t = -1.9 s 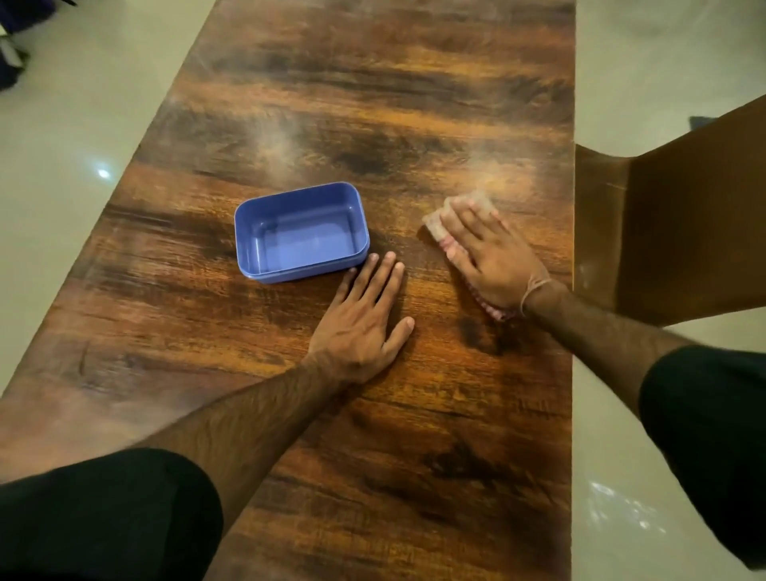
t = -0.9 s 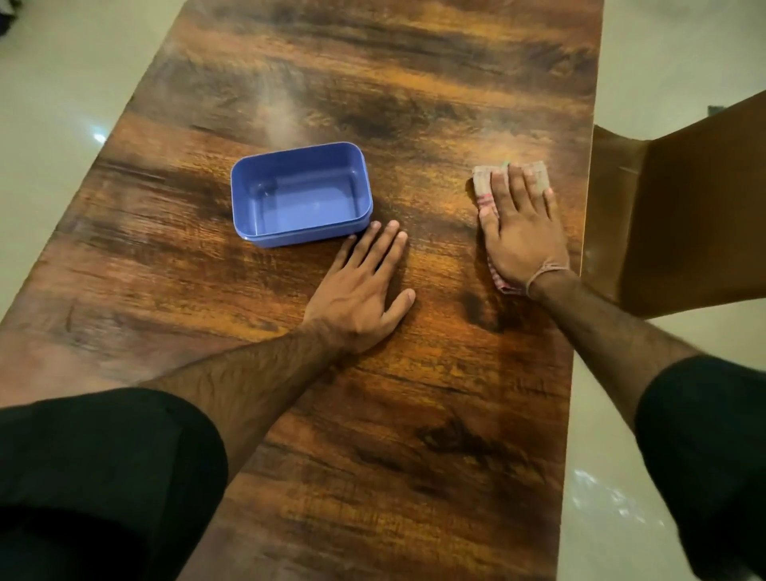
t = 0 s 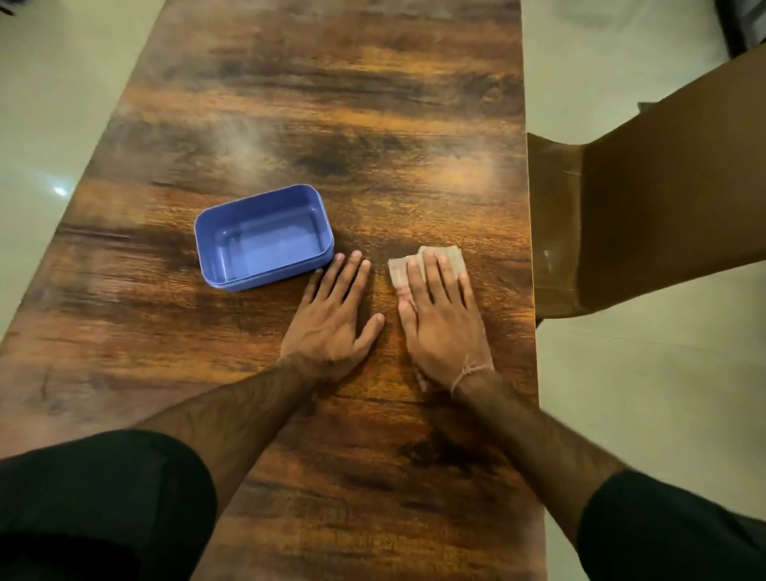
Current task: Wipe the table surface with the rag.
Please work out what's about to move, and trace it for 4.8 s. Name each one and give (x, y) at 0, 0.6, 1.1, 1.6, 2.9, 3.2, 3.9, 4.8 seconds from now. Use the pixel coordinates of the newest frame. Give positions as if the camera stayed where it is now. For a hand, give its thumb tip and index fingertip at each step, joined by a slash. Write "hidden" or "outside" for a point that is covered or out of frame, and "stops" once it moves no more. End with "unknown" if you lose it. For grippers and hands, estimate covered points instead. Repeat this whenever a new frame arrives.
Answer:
red and white checkered rag: (431, 311) (432, 348) (465, 270) (457, 248) (416, 210) (433, 179) (417, 287) (463, 345)
right hand: (407, 302)/(416, 259) (406, 337)/(410, 292) (439, 257)/(453, 219) (432, 234)/(444, 198) (391, 199)/(402, 165) (409, 167)/(421, 136) (395, 277)/(402, 238) (435, 332)/(442, 286)

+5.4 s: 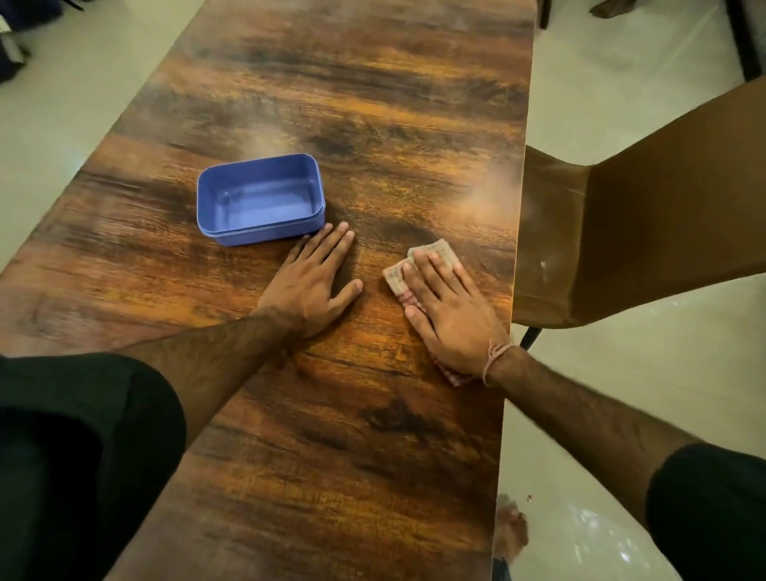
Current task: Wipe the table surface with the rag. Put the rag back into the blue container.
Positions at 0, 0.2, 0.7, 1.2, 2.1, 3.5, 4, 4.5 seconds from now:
red and white checkered rag: (440, 309) (448, 272) (464, 221) (455, 174) (446, 165) (450, 159) (444, 170) (373, 155)
left hand: (359, 279)/(348, 229) (356, 273)/(345, 228) (347, 266)/(338, 227) (342, 264)/(335, 229) (372, 233)/(351, 201) (414, 161)/(411, 172) (422, 163)/(400, 176) (346, 159)/(323, 168)
right hand: (411, 304)/(411, 262) (422, 267)/(417, 229) (437, 220)/(426, 185) (429, 169)/(424, 138) (428, 147)/(411, 108) (437, 132)/(436, 114) (421, 144)/(409, 133) (346, 136)/(327, 123)

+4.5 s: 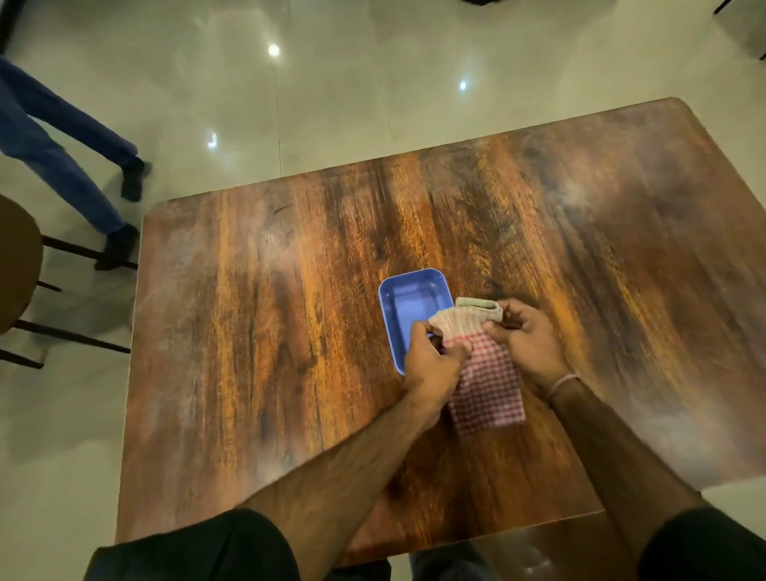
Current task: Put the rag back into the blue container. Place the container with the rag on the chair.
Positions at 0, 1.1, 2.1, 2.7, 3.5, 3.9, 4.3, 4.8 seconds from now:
red and white checkered rag: (479, 365) (416, 311) (419, 319) (432, 330) (536, 527) outside outside (561, 554)
blue plastic container: (419, 321) (419, 321) (418, 316) (432, 330) (543, 549) outside outside (578, 567)
left hand: (463, 345)/(444, 331) (418, 341)/(413, 298) (394, 312)/(364, 282) (399, 330)/(394, 297) (508, 493)/(531, 463) outside/(616, 580) (583, 564)/(599, 556) (564, 523)/(575, 513)
right hand: (486, 332)/(479, 316) (418, 323)/(420, 295) (446, 309)/(450, 279) (467, 330)/(463, 298) (576, 571)/(597, 530) outside outside outside/(593, 578)

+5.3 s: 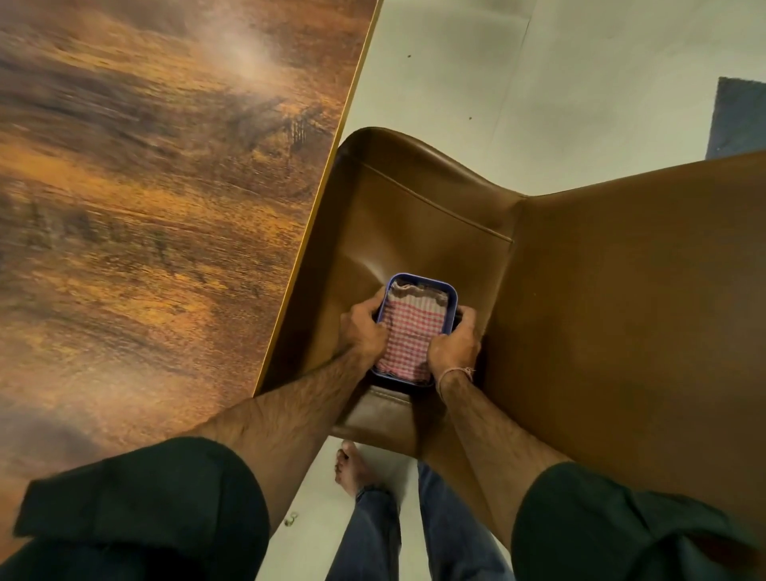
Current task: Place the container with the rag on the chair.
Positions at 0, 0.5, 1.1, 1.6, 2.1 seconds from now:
red and white checkered rag: (413, 332) (403, 343) (399, 356) (399, 357) (386, 358)
blue plastic container: (414, 331) (403, 342) (400, 354) (400, 355) (389, 357)
left hand: (387, 316)/(382, 288) (387, 356)/(369, 338) (419, 385)/(402, 377) unknown
right hand: (451, 338)/(451, 314) (442, 324)/(426, 301) (408, 321)/(378, 312) (404, 335)/(381, 304) (385, 375)/(378, 316)

